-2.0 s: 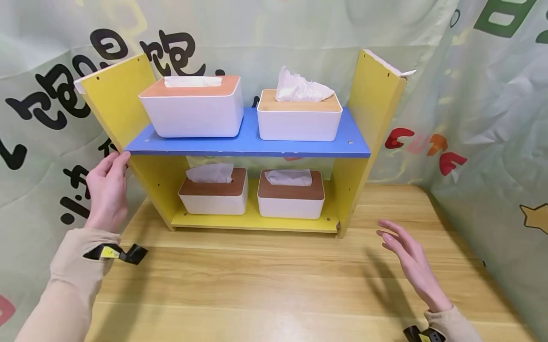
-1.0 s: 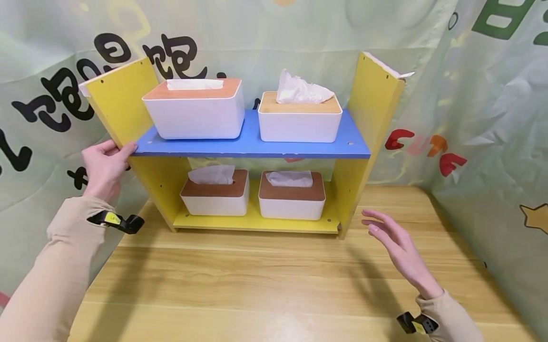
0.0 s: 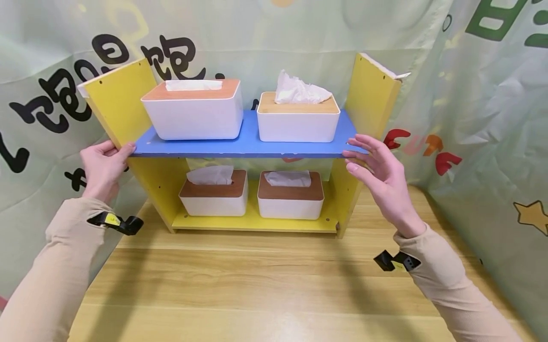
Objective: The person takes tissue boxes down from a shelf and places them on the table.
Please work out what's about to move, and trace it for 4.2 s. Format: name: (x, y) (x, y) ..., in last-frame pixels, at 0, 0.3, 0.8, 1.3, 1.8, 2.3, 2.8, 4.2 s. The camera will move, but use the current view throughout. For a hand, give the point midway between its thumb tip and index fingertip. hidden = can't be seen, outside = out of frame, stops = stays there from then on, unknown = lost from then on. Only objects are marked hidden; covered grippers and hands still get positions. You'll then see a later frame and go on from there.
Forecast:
right hand: (357, 152) (351, 138) (344, 117) (336, 106) (321, 110) (320, 109) (328, 98) (326, 99)

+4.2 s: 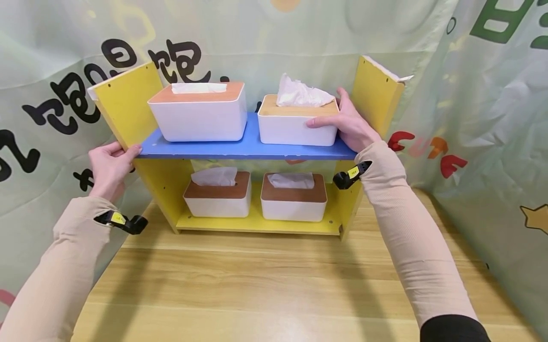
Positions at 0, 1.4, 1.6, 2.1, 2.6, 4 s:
right hand: (329, 102) (316, 109) (315, 108) (311, 109) (316, 105) (328, 105)

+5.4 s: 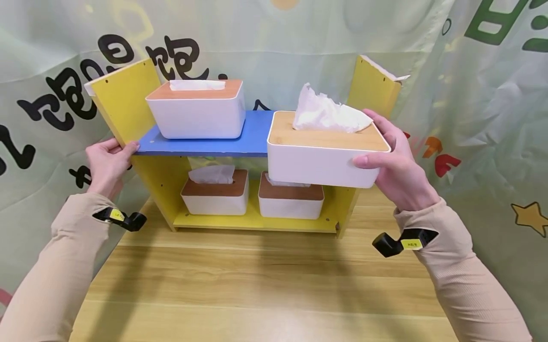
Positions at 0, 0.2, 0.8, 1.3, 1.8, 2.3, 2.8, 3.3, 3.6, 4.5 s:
white tissue box with light bamboo lid: (327, 148) (334, 155) (358, 177) (373, 194) (386, 210) (396, 224) (408, 231) (413, 230) (414, 228) (397, 221)
right hand: (360, 132) (369, 139) (393, 164) (411, 185) (422, 201) (432, 215) (442, 224) (445, 224) (444, 221) (424, 212)

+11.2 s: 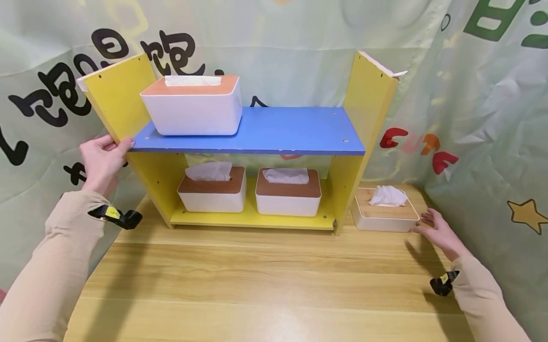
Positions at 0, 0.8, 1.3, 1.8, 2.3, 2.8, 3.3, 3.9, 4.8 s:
right hand: (428, 217) (421, 214) (411, 202) (405, 197) (377, 184) (357, 151) (319, 113) (283, 95) (239, 83)

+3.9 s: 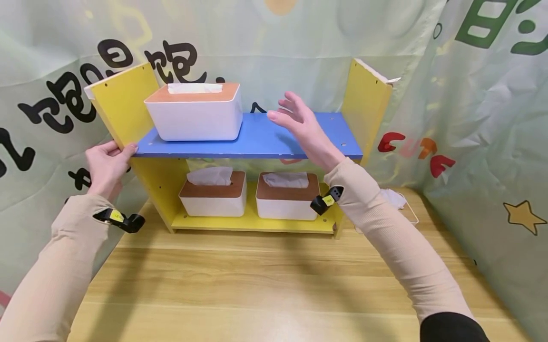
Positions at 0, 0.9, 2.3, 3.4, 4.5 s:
right hand: (282, 101) (240, 90) (219, 99) (216, 98) (223, 94)

